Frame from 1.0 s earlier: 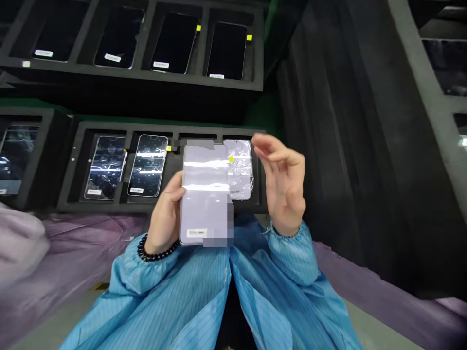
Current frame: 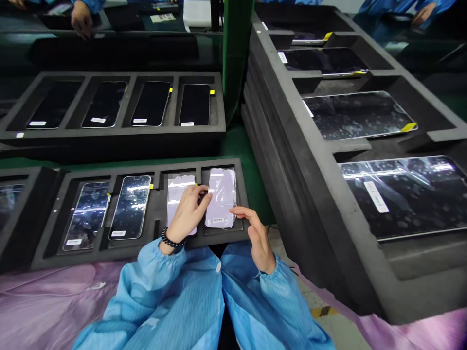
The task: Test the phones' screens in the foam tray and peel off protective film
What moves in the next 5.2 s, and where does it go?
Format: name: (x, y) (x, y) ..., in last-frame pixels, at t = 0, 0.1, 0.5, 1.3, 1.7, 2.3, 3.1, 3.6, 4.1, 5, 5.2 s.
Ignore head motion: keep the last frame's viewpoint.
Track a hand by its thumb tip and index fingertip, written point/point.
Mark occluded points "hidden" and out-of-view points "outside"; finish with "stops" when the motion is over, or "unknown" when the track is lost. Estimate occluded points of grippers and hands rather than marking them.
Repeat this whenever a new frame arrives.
smartphone with wrinkled clear film: (221, 197) (225, 198) (223, 200) (208, 213) (203, 217) (203, 230) (193, 240) (191, 242) (220, 252) (214, 260) (217, 253)
left hand: (213, 195)/(211, 191) (216, 193)/(212, 189) (217, 194)/(217, 185) (197, 211)/(190, 190) (192, 206)/(197, 198) (186, 224)/(191, 217) (179, 230)/(184, 222) (176, 234)/(181, 228) (214, 234)/(217, 233) (203, 242)/(209, 225) (207, 243)/(215, 221)
right hand: (251, 224)/(233, 212) (250, 223)/(233, 212) (247, 202)/(234, 196) (226, 200)/(213, 191) (228, 201)/(210, 194) (226, 198)/(221, 186) (215, 279)/(213, 271) (207, 289)/(217, 283) (211, 202)/(216, 212) (205, 187)/(214, 200) (205, 186)/(213, 201)

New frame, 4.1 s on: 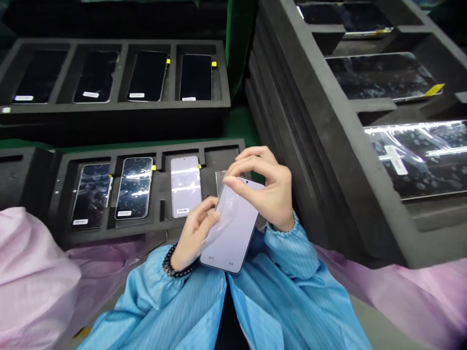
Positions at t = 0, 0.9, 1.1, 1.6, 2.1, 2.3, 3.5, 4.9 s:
smartphone with wrinkled clear film: (232, 224) (227, 232) (231, 226) (228, 220) (225, 223) (225, 222) (232, 182) (229, 183)
left hand: (224, 209)/(225, 209) (214, 216)/(218, 202) (218, 216)/(224, 198) (210, 214)/(215, 205) (210, 211)/(217, 196) (208, 212)/(214, 194) (216, 177)/(217, 174) unknown
right hand: (222, 174)/(228, 184) (214, 161)/(224, 174) (214, 161)/(223, 174) (214, 160)/(221, 173) (211, 159)/(224, 172) (210, 160)/(224, 172) (248, 219)/(231, 208) (225, 230)/(224, 206)

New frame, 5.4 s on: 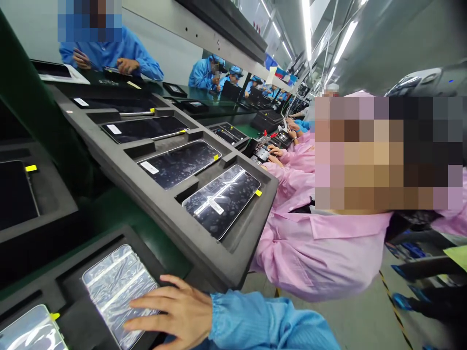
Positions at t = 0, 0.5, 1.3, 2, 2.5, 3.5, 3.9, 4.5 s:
right hand: outside/(128, 323) outside/(126, 325) (141, 343)/(116, 316) (138, 270)/(131, 252) (142, 270)/(129, 270) (129, 300)/(100, 299) outside outside

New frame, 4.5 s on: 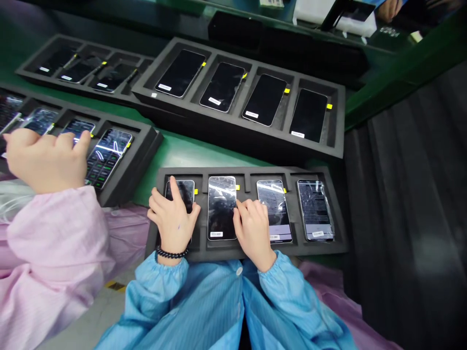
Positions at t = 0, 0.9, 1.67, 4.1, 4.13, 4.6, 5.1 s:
smartphone with clear film and yellow tab: (274, 209) (274, 209) (274, 209) (274, 209) (274, 209) (274, 217) (274, 197)
black four-slot foam tray with phones: (247, 212) (247, 212) (247, 212) (244, 207) (249, 214) (237, 201) (240, 180)
left hand: (194, 200)/(170, 178) (161, 235)/(173, 215) (150, 233)/(172, 218) (165, 184)/(159, 177) (165, 183)/(159, 176) (152, 179)/(140, 162) (159, 144)/(144, 123)
right hand: (237, 209)/(234, 203) (232, 218)/(226, 208) (233, 219)/(231, 224) unknown

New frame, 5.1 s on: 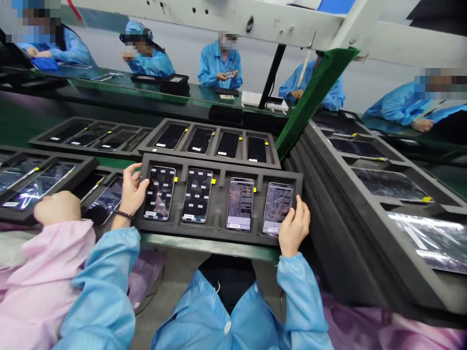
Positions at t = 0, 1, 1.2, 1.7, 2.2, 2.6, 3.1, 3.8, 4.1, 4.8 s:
smartphone with clear film and yellow tab: (240, 203) (244, 190) stops
smartphone with wrinkled clear film: (277, 208) (278, 193) stops
black four-slot foam tray with phones: (218, 201) (224, 191) stops
left hand: (152, 179)/(141, 165) (146, 157)/(155, 157) (149, 168)/(146, 156) (159, 178)/(159, 162) (174, 181)/(175, 164) (161, 194)/(162, 177) (164, 192)/(161, 175) (158, 193)/(154, 173) (153, 205)/(153, 187) (166, 203)/(167, 187)
right hand: (294, 208)/(297, 194) (197, 179)/(194, 167) (199, 179)/(197, 166) (205, 181)/(204, 167) (211, 184)/(209, 173) (201, 192)/(198, 181) (205, 192)/(201, 183) (211, 197)/(207, 191) (203, 200)/(199, 191) (211, 202)/(207, 193)

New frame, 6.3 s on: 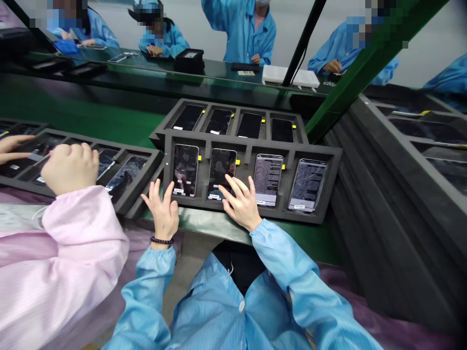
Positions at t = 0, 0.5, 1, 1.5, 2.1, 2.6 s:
left hand: (174, 199)/(173, 183) (182, 199)/(179, 182) (171, 195)/(155, 179) (173, 191)/(162, 175) (171, 192)/(165, 174) (158, 186)/(161, 175)
right hand: (223, 198)/(218, 187) (219, 206)/(214, 200) (214, 209)/(210, 199) (231, 207)/(226, 202) (188, 207)/(183, 196) (183, 216)/(178, 202)

